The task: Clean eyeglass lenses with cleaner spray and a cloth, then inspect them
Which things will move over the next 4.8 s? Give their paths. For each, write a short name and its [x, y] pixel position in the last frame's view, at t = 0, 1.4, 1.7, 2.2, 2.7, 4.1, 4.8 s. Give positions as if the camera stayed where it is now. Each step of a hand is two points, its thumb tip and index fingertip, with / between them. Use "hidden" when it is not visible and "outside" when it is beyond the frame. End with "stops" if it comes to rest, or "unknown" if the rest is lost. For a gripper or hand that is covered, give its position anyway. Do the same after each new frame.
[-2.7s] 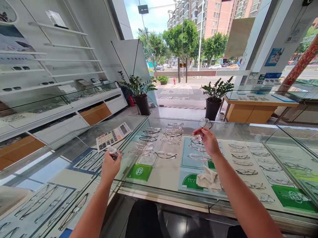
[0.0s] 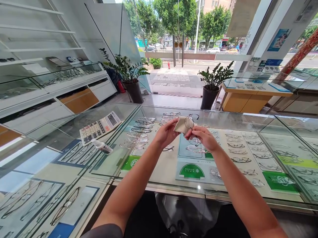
thin metal-framed eyeglasses: [190, 130] [188, 134] [187, 134] [186, 136] [185, 135] [189, 131] [195, 124]
beige cleaning cloth: [183, 125] [186, 128] [188, 128] [187, 129] [187, 130] [184, 126] [191, 136]
left hand: [175, 121]/[180, 119] [187, 130]/[184, 131] [186, 129]/[184, 130] [186, 130]/[184, 134] [180, 124]/[184, 134] [174, 119]/[181, 120] [192, 134]/[194, 134]
right hand: [192, 132]/[187, 137] [188, 136]/[186, 142] [187, 137]/[185, 144] [186, 137]/[184, 145] [185, 138]/[184, 145] [193, 129]/[190, 135] [198, 124]/[194, 127]

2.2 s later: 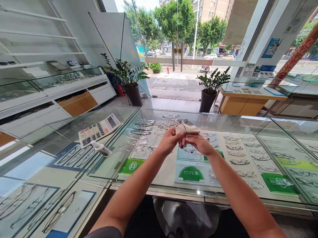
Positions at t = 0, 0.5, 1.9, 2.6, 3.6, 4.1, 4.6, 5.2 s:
thin metal-framed eyeglasses: [185, 137] [184, 137] [188, 132] [194, 125] [192, 127] stops
beige cleaning cloth: [186, 130] [187, 131] [184, 127] [190, 137] [187, 138] stops
left hand: [185, 131]/[183, 135] [180, 126]/[183, 136] [174, 121]/[180, 122] [191, 135]/[193, 136] [189, 134]/[190, 127] [190, 135]/[191, 131] [187, 131]/[190, 136] [193, 140]/[192, 135]
right hand: [185, 138]/[184, 146] [185, 139]/[183, 146] [192, 130]/[189, 136] [197, 125]/[193, 128] [192, 128]/[188, 130] [191, 128]/[187, 131] [191, 129]/[185, 129] [190, 130]/[187, 132]

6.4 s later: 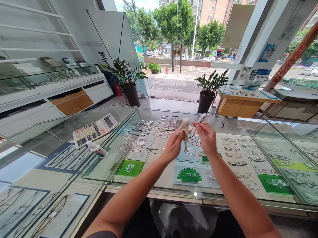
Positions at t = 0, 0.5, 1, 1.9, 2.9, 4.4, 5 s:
thin metal-framed eyeglasses: [195, 127] [198, 128] [202, 130] [191, 130] [203, 127] [194, 136] [195, 104]
beige cleaning cloth: [184, 128] [192, 133] [194, 134] hidden [197, 134] [202, 174] [202, 174]
left hand: [184, 131]/[190, 128] [198, 142]/[200, 128] [198, 143]/[200, 136] unknown
right hand: [196, 126]/[192, 125] [197, 128]/[192, 124] [204, 124]/[199, 122] [191, 129]/[188, 136] [202, 125]/[198, 128] [199, 139]/[198, 147] [220, 112]/[213, 98]

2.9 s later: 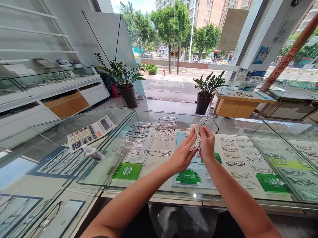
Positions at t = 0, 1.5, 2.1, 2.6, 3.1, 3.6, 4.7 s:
thin metal-framed eyeglasses: [201, 128] [193, 138] [192, 105] [198, 96] [195, 96] [195, 97] [200, 93]
beige cleaning cloth: [195, 135] [201, 175] stops
left hand: [198, 151]/[198, 131] [192, 144]/[186, 128] [186, 110]/[174, 95] [191, 101]/[176, 90] [191, 101]/[174, 92] [193, 101]/[176, 95] [191, 100]/[178, 90]
right hand: [200, 126]/[196, 129] [198, 141]/[197, 148] [217, 113]/[210, 99] [209, 109]/[215, 92] [208, 106]/[213, 93] [210, 104]/[213, 96] [211, 102]/[222, 91]

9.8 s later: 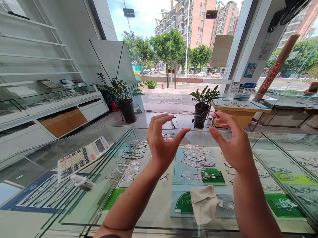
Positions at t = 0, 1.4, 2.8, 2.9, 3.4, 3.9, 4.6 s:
left hand: [190, 128]/[175, 119] [189, 128]/[175, 116] [187, 125]/[174, 113] [186, 124]/[173, 112] [185, 124]/[169, 111] [187, 127]/[169, 113] [187, 126]/[172, 111]
right hand: [210, 128]/[214, 114] [211, 128]/[216, 114] [208, 126]/[213, 112] [207, 126]/[212, 113] [212, 125]/[212, 114] [219, 125]/[212, 117] [218, 127]/[211, 119]

